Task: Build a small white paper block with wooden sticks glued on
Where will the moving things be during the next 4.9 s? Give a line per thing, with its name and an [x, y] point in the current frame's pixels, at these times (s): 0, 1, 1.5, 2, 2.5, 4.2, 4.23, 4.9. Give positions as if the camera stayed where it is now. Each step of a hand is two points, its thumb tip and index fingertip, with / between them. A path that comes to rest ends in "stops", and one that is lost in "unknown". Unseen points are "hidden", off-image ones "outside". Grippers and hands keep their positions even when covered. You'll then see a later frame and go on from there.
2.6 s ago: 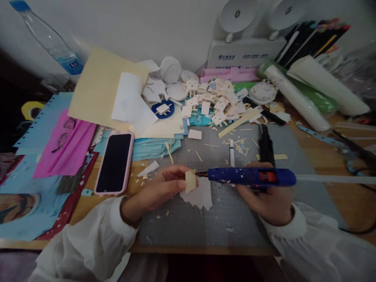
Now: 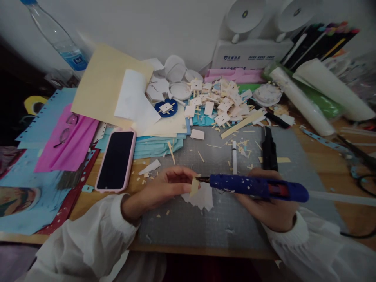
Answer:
blue hot glue gun: [258, 187] [257, 190] [257, 191] [254, 194] [252, 196] [344, 169] [348, 172] [343, 177]
small cream paper rectangle: [194, 186] [195, 185] [195, 183] [194, 180] [194, 178] [189, 186] [191, 187] [198, 188]
left hand: [192, 190]/[196, 178] [194, 190]/[196, 179] [193, 189]/[195, 179] [192, 184]/[195, 176] [190, 183]/[193, 175] [190, 196]/[191, 182] [190, 197]/[193, 183] [195, 195]/[199, 189]
right hand: [234, 184]/[246, 179] [234, 186]/[244, 182] [236, 188]/[244, 184] [236, 191]/[243, 187] [238, 192]/[242, 189] [311, 177]/[327, 185] [313, 180]/[330, 189] [317, 183]/[333, 186]

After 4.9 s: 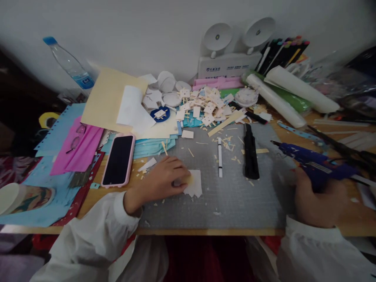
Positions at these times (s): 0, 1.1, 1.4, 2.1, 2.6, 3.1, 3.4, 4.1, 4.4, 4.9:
blue hot glue gun: [314, 162] [311, 160] [295, 161] stops
small cream paper rectangle: [188, 179] [188, 180] [187, 181] [187, 182] [186, 182] [189, 167] [192, 177] [253, 201] [291, 216] [282, 208]
white paper with jagged edge: [193, 183] [193, 183] [193, 183] [193, 183] [187, 184] [186, 169] [190, 176] [252, 198] [290, 212] [280, 202]
left hand: [186, 184]/[190, 180] [196, 213]/[195, 189] [201, 211]/[196, 188] [175, 189]/[173, 184] [176, 186]/[177, 188] [183, 173]/[183, 169] [189, 179]/[186, 180] [169, 185]/[167, 182] [223, 246]/[228, 220] [153, 196]/[152, 177]
right hand: [291, 169]/[305, 170] [290, 170]/[307, 167] [279, 168]/[297, 164] [286, 204]/[276, 187] [192, 177]/[189, 173] [191, 176]/[187, 165] [195, 176]/[198, 179] unknown

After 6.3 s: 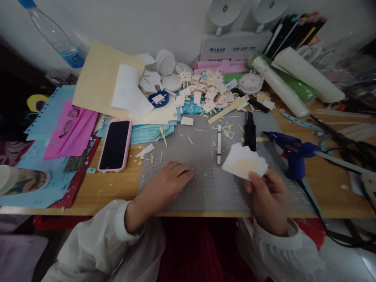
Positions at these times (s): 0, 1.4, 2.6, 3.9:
small cream paper rectangle: [245, 166] [239, 166] [235, 166] [232, 165]
white paper with jagged edge: [244, 162] [240, 162] [236, 162] [233, 161]
left hand: [186, 180]/[193, 178] [190, 175]/[188, 177] [190, 176]/[190, 178] [152, 162]/[157, 158]
right hand: [249, 172]/[248, 175] [245, 172]/[245, 178] [243, 172]/[244, 180] [238, 171]/[239, 177]

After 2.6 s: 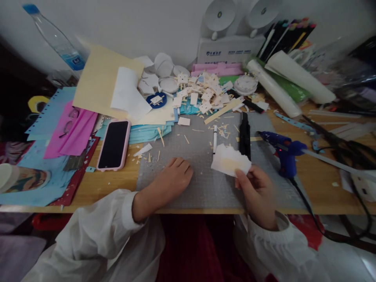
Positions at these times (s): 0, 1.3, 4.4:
blue hot glue gun: [286, 146] [286, 146] [289, 154]
small cream paper rectangle: [230, 164] [227, 164] [185, 166]
white paper with jagged edge: [230, 161] [227, 160] [187, 166]
left hand: [186, 175]/[187, 176] [150, 160]/[154, 157] [177, 173]/[183, 172]
right hand: [236, 170]/[237, 177] [232, 169]/[233, 175] [255, 163]/[266, 173]

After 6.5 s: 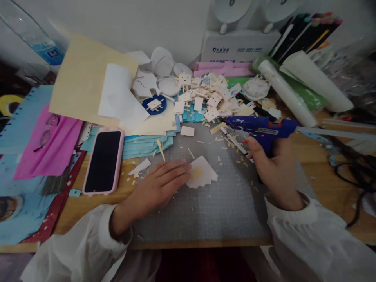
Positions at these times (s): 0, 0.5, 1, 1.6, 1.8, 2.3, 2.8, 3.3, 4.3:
blue hot glue gun: [276, 130] [264, 133] [259, 135] [238, 154] [235, 157] [222, 161] [218, 162] [220, 162] [223, 163]
small cream paper rectangle: [197, 173] [196, 172] [196, 182] stops
white paper with jagged edge: [200, 172] [200, 172] [200, 185] [198, 184] stops
left hand: [177, 184]/[192, 177] [193, 187]/[196, 180] [181, 189]/[189, 188] [182, 188]/[188, 184] [178, 186]/[188, 181] [188, 195]/[191, 184] [187, 195]/[191, 185] [186, 195]/[191, 186] [187, 193]/[191, 182]

